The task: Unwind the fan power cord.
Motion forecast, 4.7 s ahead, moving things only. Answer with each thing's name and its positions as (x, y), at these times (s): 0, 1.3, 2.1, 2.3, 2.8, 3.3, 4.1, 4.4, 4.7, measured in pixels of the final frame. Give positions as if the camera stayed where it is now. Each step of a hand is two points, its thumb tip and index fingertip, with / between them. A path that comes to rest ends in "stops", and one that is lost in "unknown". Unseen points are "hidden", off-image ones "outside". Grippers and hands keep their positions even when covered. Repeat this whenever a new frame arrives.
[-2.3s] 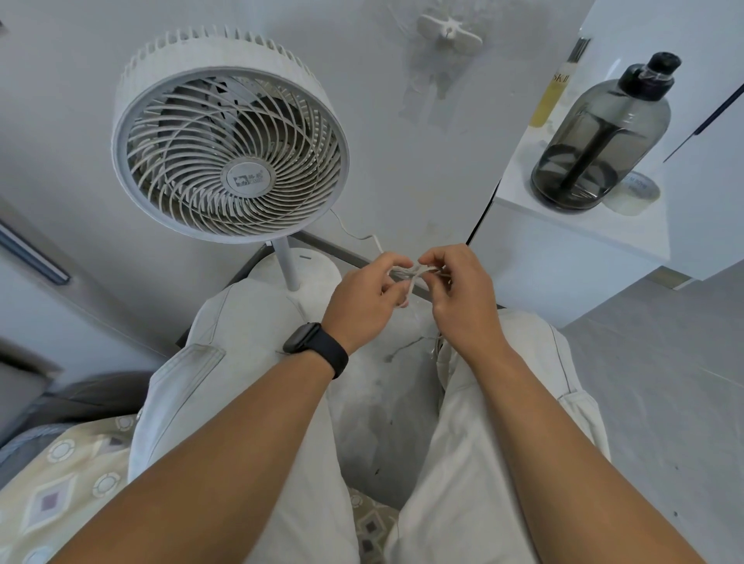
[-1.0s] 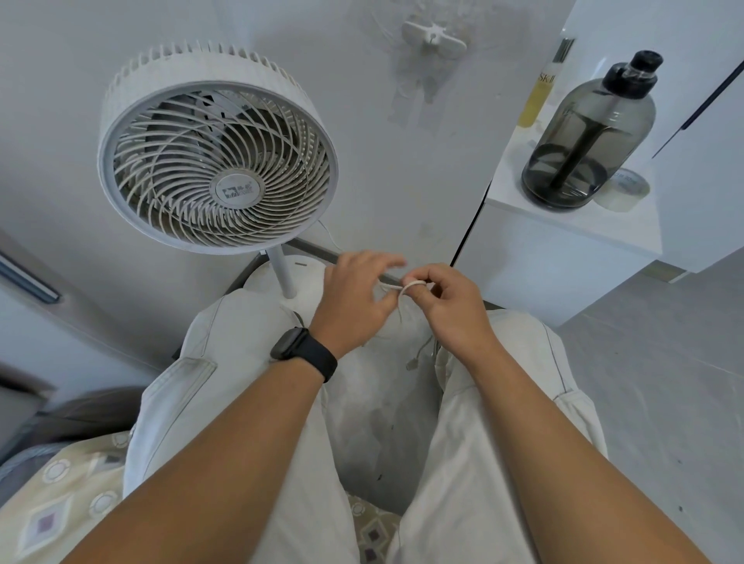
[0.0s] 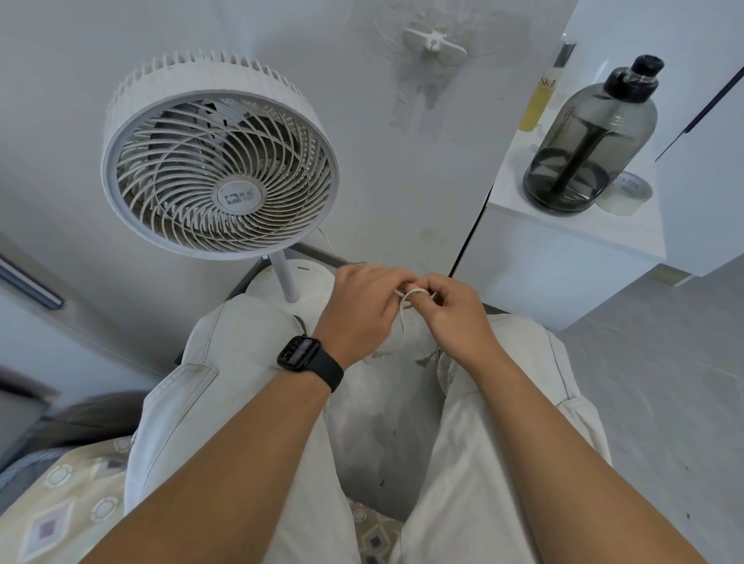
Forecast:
white fan power cord: (408, 294) (388, 266) (389, 269) (397, 283) (406, 278) (431, 271) (422, 275) (420, 284) (430, 302)
left hand: (397, 291)/(413, 280) (345, 256)/(355, 260) (323, 249)/(342, 259) (337, 248)/(351, 257) (400, 280)/(409, 297) (401, 288)/(407, 306) (397, 287)/(410, 303) (414, 301)/(412, 303) (417, 320)/(412, 293)
right hand: (410, 289)/(404, 299) (407, 278)/(403, 283) (420, 272)/(408, 279) (435, 290)/(420, 273) (413, 273)/(400, 280) (414, 276)/(405, 290) (454, 257)/(441, 261) (433, 261)/(424, 277) (454, 256)/(450, 269)

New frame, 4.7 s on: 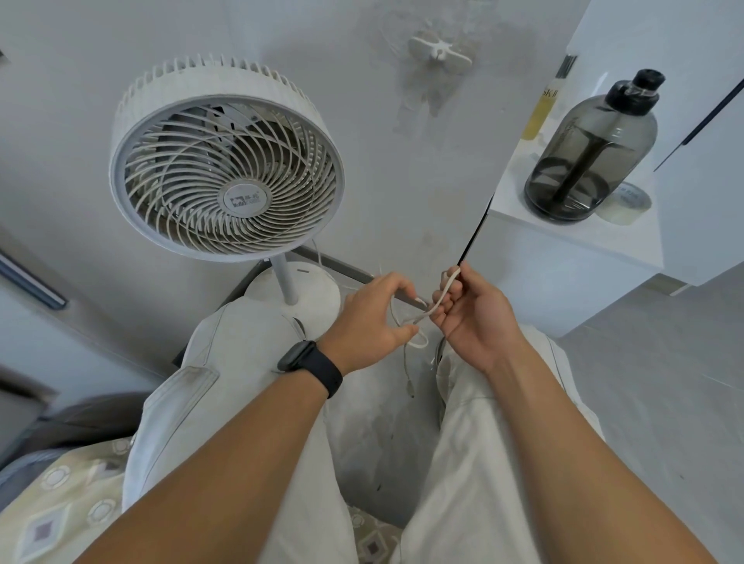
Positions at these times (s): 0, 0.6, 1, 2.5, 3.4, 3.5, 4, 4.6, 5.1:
white fan power cord: (432, 308) (413, 289) (396, 290) (395, 284) (410, 294) (402, 282) (413, 275) (395, 290) (403, 308)
left hand: (419, 326)/(415, 299) (404, 301)/(395, 255) (393, 300)/(395, 247) (367, 269)/(379, 278) (396, 288)/(401, 296) (364, 270)/(378, 279) (415, 299)/(411, 306) (361, 276)/(372, 283) (416, 309)/(405, 328)
right hand: (457, 263)/(454, 275) (437, 278)/(452, 272) (427, 275)/(453, 273) (419, 278)/(413, 305) (424, 277)/(415, 288) (431, 274)/(418, 285) (418, 285)/(412, 302) stops

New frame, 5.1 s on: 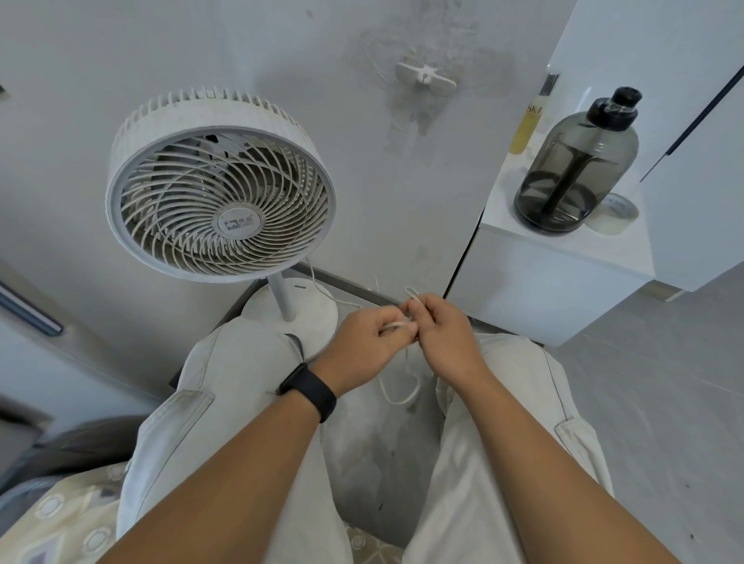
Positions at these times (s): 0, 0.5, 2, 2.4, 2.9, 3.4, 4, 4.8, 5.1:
white fan power cord: (398, 324) (398, 329) (391, 307) (394, 318) (397, 302) (424, 299) (428, 307) (411, 346) (417, 296)
left hand: (410, 325)/(399, 345) (403, 341)/(419, 334) (392, 305)/(400, 310) (340, 286)/(344, 284) (390, 310)/(404, 325) (393, 308)/(401, 330) (404, 313)/(407, 331) (397, 307)/(403, 327) (397, 303)/(403, 324)
right hand: (413, 302)/(403, 314) (404, 306)/(396, 321) (418, 298)/(405, 311) (437, 299)/(422, 304) (407, 308)/(396, 300) (462, 280)/(463, 270) (464, 280)/(443, 274) (409, 298)/(395, 293) (439, 288)/(425, 292)

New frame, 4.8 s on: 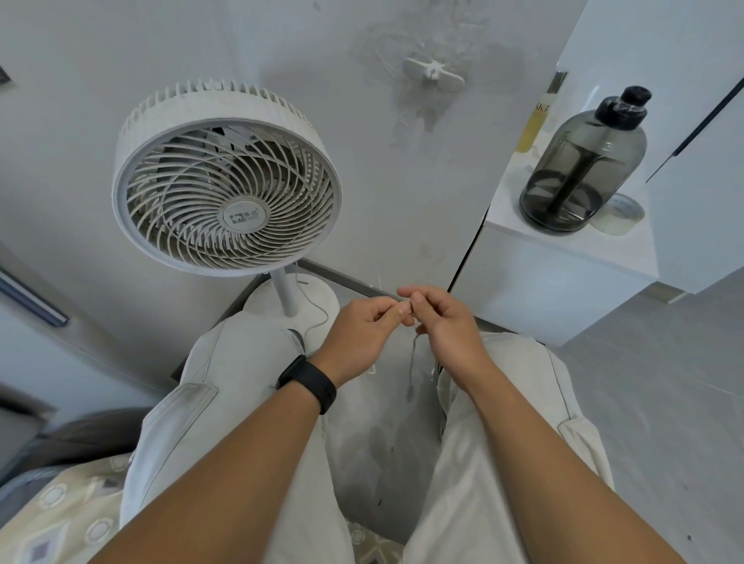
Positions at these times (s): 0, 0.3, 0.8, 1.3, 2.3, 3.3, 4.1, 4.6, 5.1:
white fan power cord: (414, 343) (421, 293) (417, 294) (421, 281) (411, 308) (409, 344) (404, 311) (418, 292) (399, 300)
left hand: (401, 303)/(407, 323) (401, 300)/(406, 321) (396, 302)/(398, 322) (392, 296)/(399, 316) (384, 309)/(384, 325) (396, 302)/(380, 333) (398, 312)/(385, 337) (391, 306)/(390, 322) (400, 301)/(395, 316)
right hand: (413, 295)/(399, 289) (443, 285)/(429, 289) (429, 283)/(422, 314) (474, 269)/(450, 287) (442, 297)/(425, 311) (458, 272)/(449, 299) (414, 313)/(397, 323) (440, 296)/(431, 267) (413, 292)/(404, 297)

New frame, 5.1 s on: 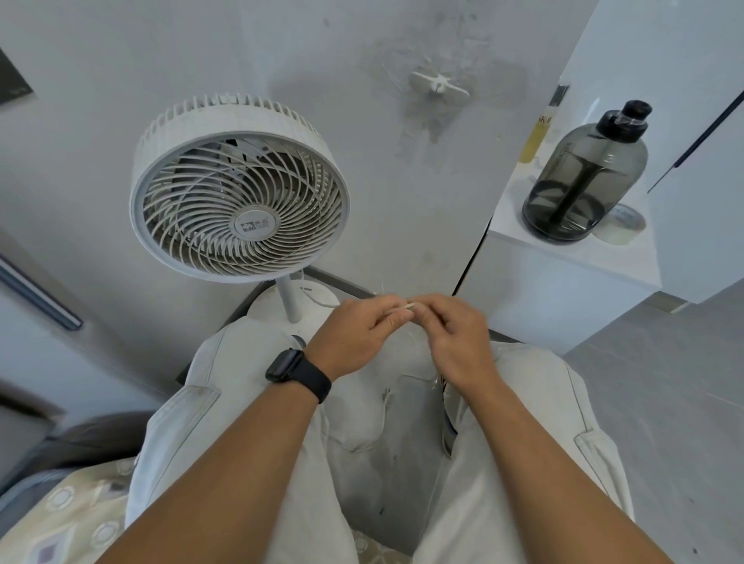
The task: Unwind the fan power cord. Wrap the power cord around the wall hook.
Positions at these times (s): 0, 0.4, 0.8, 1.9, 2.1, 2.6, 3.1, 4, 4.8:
white fan power cord: (405, 307) (404, 264) (425, 178) (447, 59) (453, 67) (438, 77) (413, 105) (414, 86) (436, 66)
left hand: (406, 308)/(401, 323) (385, 265)/(380, 285) (395, 208)/(402, 215) (425, 151)/(410, 103) (425, 147)/(410, 100) (416, 127)/(409, 95) (417, 116)/(411, 103) (402, 82)/(394, 105) (430, 93)/(435, 85)
right hand: (419, 300)/(409, 304) (417, 275)/(408, 285) (451, 163)/(445, 174) (463, 39)/(470, 43) (476, 68)/(475, 65) (436, 121)/(432, 121) (426, 124)/(422, 100) (415, 86)/(412, 84) (436, 69)/(429, 70)

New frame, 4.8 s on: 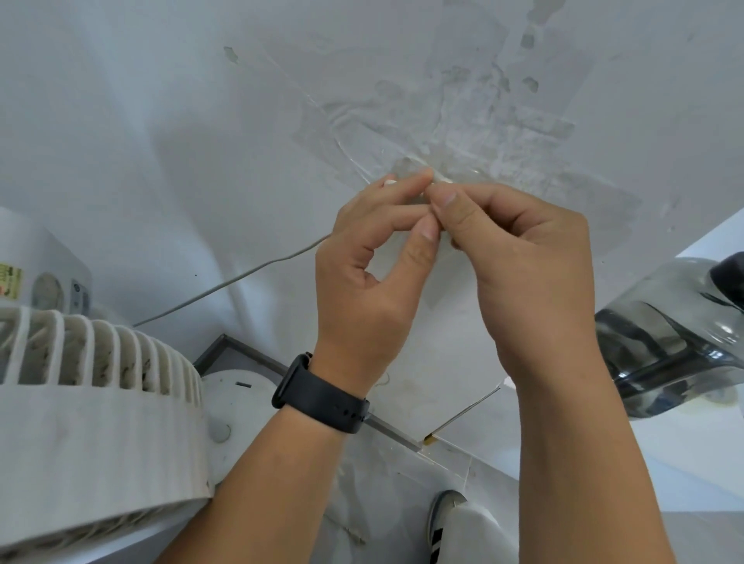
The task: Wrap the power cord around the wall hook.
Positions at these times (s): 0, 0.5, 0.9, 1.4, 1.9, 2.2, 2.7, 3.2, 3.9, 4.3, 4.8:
white fan power cord: (442, 180) (478, 186) (437, 180) (416, 219) (412, 222) (396, 220) (347, 216) (384, 207) (405, 190) (461, 185) (475, 194)
left hand: (425, 227)/(437, 214) (428, 259)/(451, 178) (429, 259)/(451, 181) (354, 220)/(369, 196) (420, 230)/(425, 257) (380, 220)/(374, 276) (362, 199)/(374, 217) (360, 192)/(370, 213) (355, 185)/(411, 181) (398, 201)/(429, 186) (414, 242)/(440, 180)
right hand: (442, 188)/(427, 192) (517, 194)/(517, 197) (444, 251)/(444, 247) (416, 234)/(407, 214) (427, 233)/(406, 221) (446, 225)/(409, 226) (408, 215)/(410, 182) (411, 209)/(406, 196) (425, 189)/(396, 194) (483, 202)/(476, 213) (521, 227)/(520, 229)

